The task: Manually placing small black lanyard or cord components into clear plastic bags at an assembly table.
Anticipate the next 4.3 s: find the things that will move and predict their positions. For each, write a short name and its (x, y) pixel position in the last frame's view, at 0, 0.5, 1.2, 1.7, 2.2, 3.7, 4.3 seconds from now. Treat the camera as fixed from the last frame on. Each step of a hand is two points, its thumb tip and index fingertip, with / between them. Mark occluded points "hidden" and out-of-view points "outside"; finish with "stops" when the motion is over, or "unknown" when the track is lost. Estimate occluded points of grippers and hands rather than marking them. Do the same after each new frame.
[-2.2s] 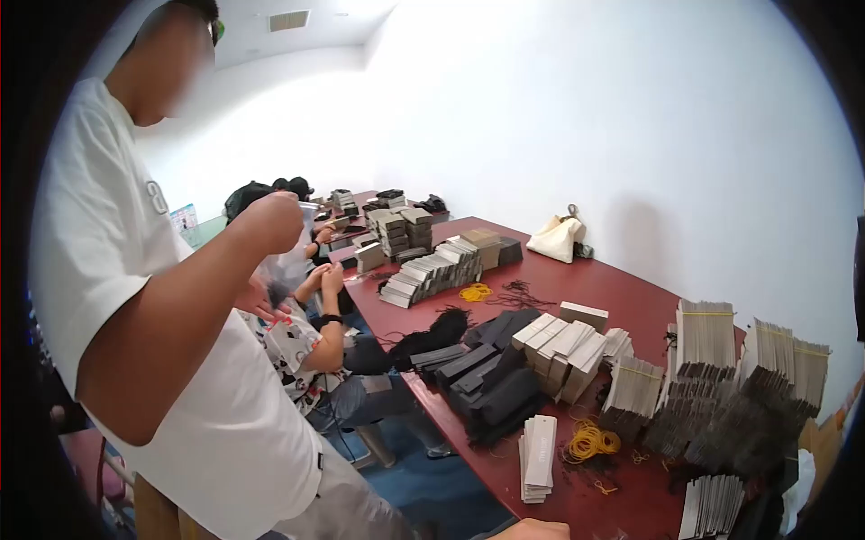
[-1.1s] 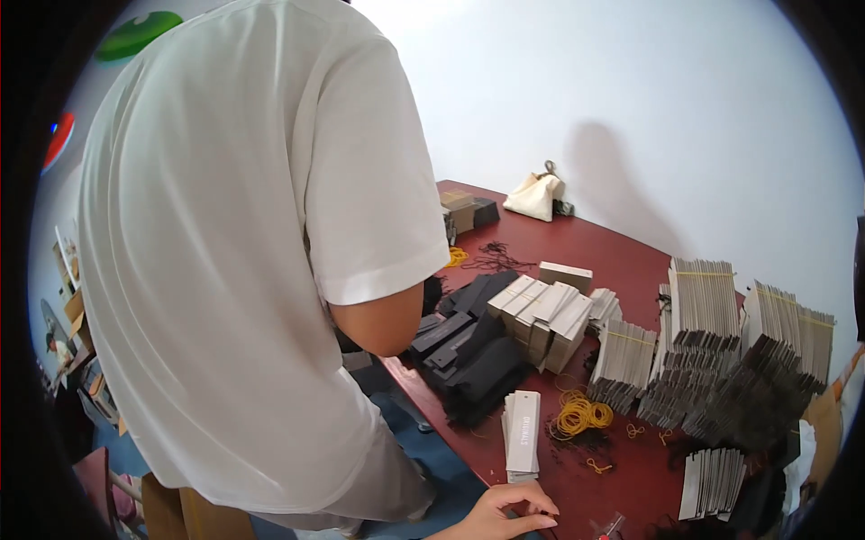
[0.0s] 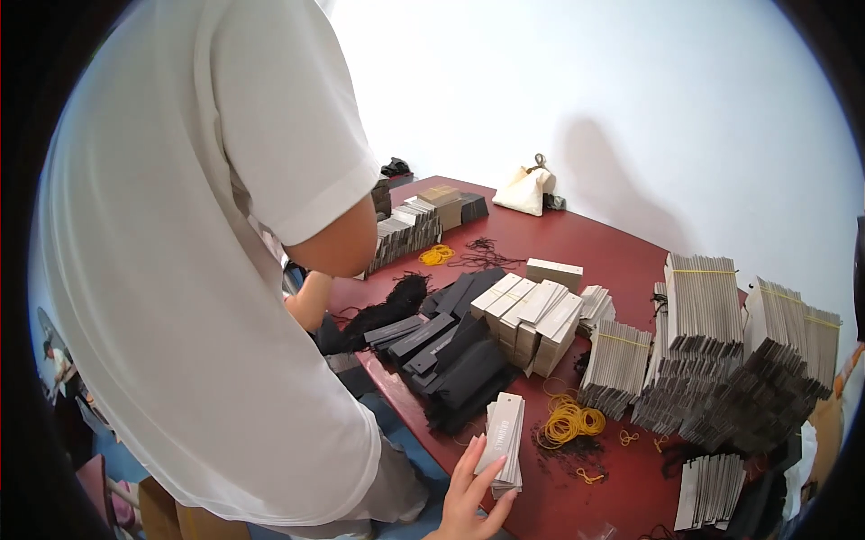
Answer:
white paper hang tag set: hidden hidden outside (712, 527) (680, 501) (684, 495) (684, 495)
left hand: (512, 491)/(507, 459) (525, 482)/(527, 471) (502, 496)/(504, 487) (527, 528)/(531, 527) (526, 523)/(537, 521) (589, 496)/(585, 486) (589, 520)/(589, 514)
right hand: outside outside outside/(671, 532) (730, 508)/(748, 484) (685, 472)/(690, 443) outside outside/(628, 525)

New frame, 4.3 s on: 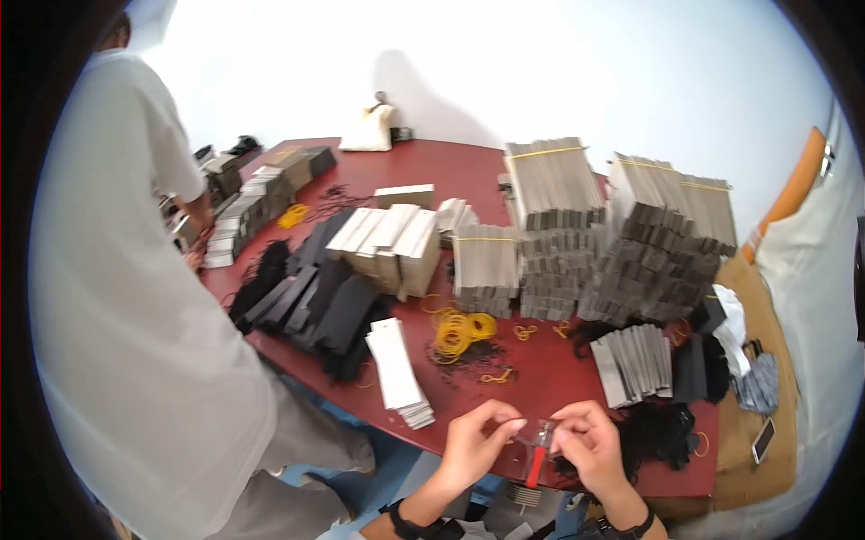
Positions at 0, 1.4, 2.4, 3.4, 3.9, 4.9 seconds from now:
thin black cord: (537, 440) (530, 445) (527, 451) hidden hidden (548, 456)
left hand: (519, 423)/(516, 417) (518, 448)/(510, 444) (519, 453)/(512, 446) (528, 447)/(520, 440) (529, 434)/(525, 430) (530, 449)/(531, 448)
right hand: (559, 435)/(557, 416) (538, 449)/(539, 435) (535, 451)/(533, 439) (543, 434)/(543, 432) (538, 425)/(543, 422) (564, 458)/(567, 450)

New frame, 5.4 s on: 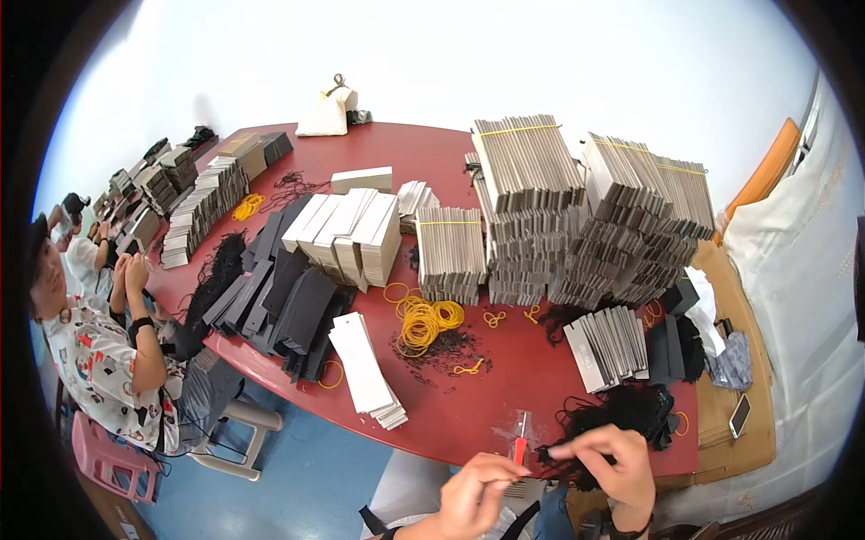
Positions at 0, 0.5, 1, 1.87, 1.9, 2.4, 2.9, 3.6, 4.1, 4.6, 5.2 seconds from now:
thin black cord: (538, 466) (534, 452) (507, 444) (510, 439) (511, 438) (515, 451) (526, 460) (537, 461) (524, 453) (528, 455) (521, 467)
left hand: (507, 480)/(513, 477) (524, 448)/(534, 449) (486, 433)/(502, 433) (506, 454)/(506, 449) (502, 447)/(502, 442) (506, 453)/(511, 449) (521, 462)/(525, 460) (527, 463)/(527, 467) (509, 441)/(507, 447) (520, 460)/(524, 452) (513, 466)/(520, 469)
right hand: (576, 453)/(576, 449) (547, 448)/(558, 445) (525, 497)/(531, 494) (515, 442)/(516, 434) (520, 441)/(523, 432) (507, 458)/(528, 448) (522, 470)/(527, 453) (539, 463)/(544, 460) (534, 452)/(541, 450) (531, 454)/(540, 450) (528, 464)/(529, 461)

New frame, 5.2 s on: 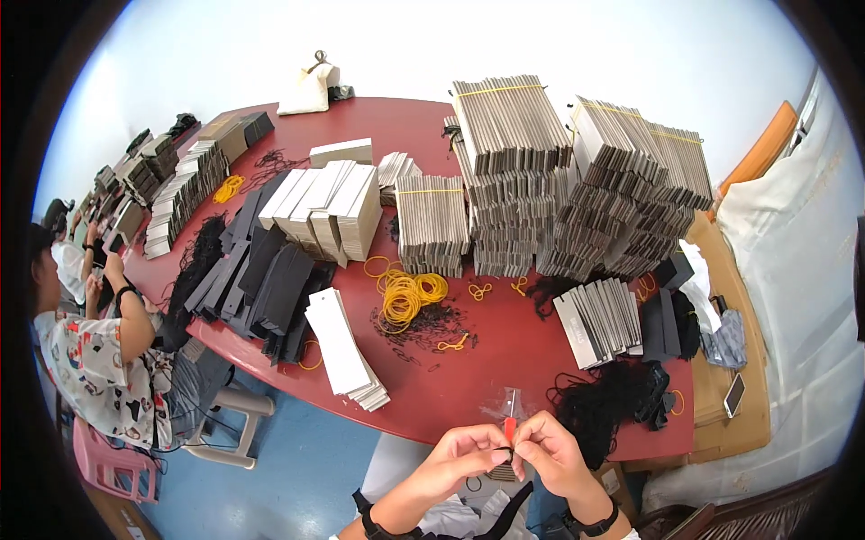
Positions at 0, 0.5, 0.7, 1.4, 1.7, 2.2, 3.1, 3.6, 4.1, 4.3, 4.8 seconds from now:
thin black cord: (510, 450) (509, 447) (508, 442) (512, 443) (511, 438) (512, 435) (527, 481) (523, 494) (510, 488) (502, 491) (500, 489)
left hand: (501, 449)/(509, 451) (505, 456)/(513, 449) (505, 453)/(509, 440) (502, 445)/(506, 436) (498, 441)/(508, 436) (504, 441)/(507, 438) (503, 484)/(506, 476) (481, 494)/(478, 492) (487, 490)/(487, 487) (480, 482)/(488, 480) (488, 485)/(492, 480)
right hand: (518, 446)/(518, 443) (518, 450)/(524, 437) (516, 449)/(521, 433) (522, 442)/(523, 432) (519, 446)/(519, 429) (528, 447)/(524, 430) (543, 480)/(547, 477) (562, 498)/(561, 496) (532, 490)/(529, 489) (513, 498)/(510, 496) (512, 496)/(508, 494)

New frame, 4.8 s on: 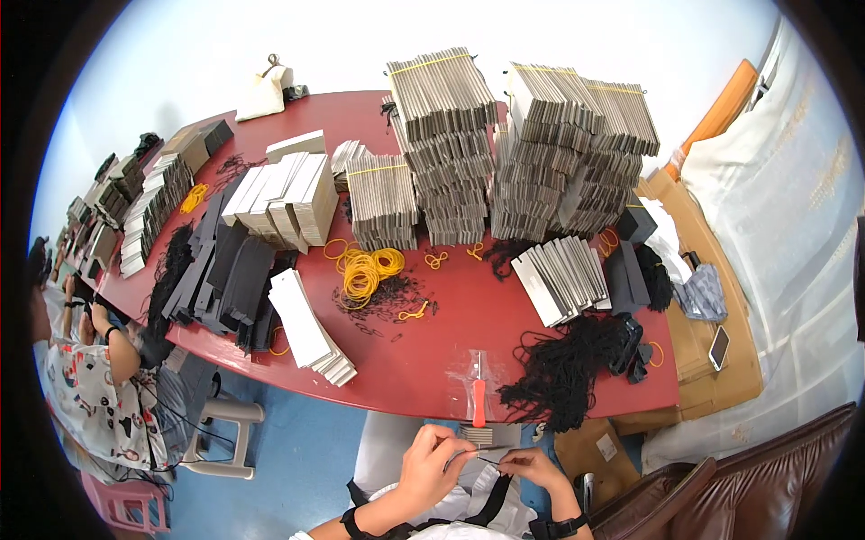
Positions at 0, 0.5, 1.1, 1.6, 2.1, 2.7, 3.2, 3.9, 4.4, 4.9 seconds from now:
thin black cord: (487, 460) (485, 464) (494, 468) (484, 478) (471, 475) (480, 487) (474, 471) (436, 393) hidden hidden
white paper hang tag set: hidden hidden hidden hidden hidden hidden hidden (508, 424) (530, 288) (530, 292)
left hand: (470, 455)/(472, 448) (471, 467)/(471, 463) (471, 471)/(470, 465) (463, 475)/(460, 471) (457, 474)/(455, 475) (471, 491)/(476, 485) (474, 466)/(477, 447) (396, 377)/(388, 372) (449, 356)/(442, 323) (330, 360)/(324, 348)
right hand: (502, 468)/(498, 466) (499, 470)/(495, 469) (514, 468)/(507, 464) (504, 476)/(504, 470) (490, 477)/(485, 470) (479, 491)/(479, 467) (461, 501)/(456, 474) (503, 452)/(519, 421) (541, 295)/(553, 287) (538, 291)/(549, 271)

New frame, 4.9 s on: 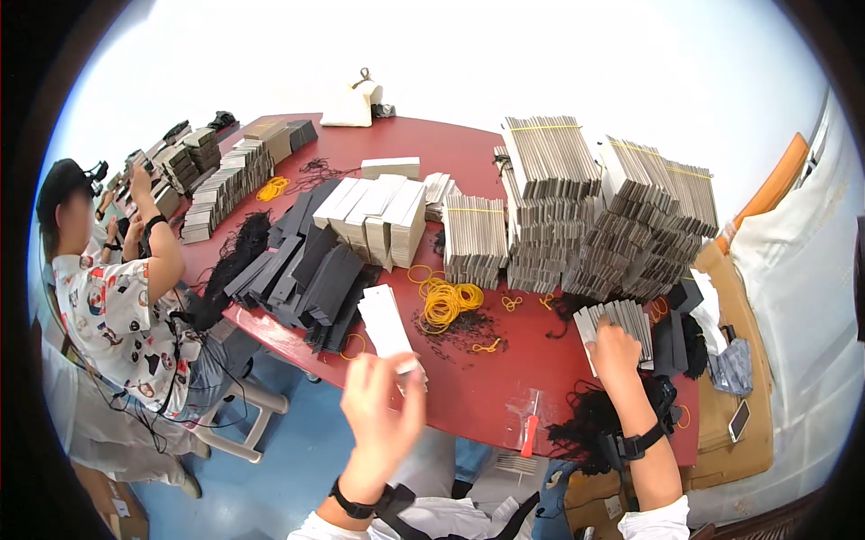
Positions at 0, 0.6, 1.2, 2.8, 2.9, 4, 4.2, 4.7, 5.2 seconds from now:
thin black cord: hidden (565, 400) (534, 393) (523, 428) (523, 428) (525, 435) stops
left hand: (413, 374)/(411, 362) (473, 386)/(474, 369) (467, 391)/(477, 380) (512, 436)/(507, 420) (513, 437)/(509, 420) (507, 436)/(503, 431) (511, 440)/(507, 436) stops
right hand: (592, 345)/(605, 328) (572, 397)/(572, 391) (566, 390)/(567, 388) (534, 438)/(539, 424) (535, 437)/(539, 425) (536, 446)/(539, 440) (536, 444)/(541, 439) (538, 446)/(543, 441) (532, 444)/(535, 436)

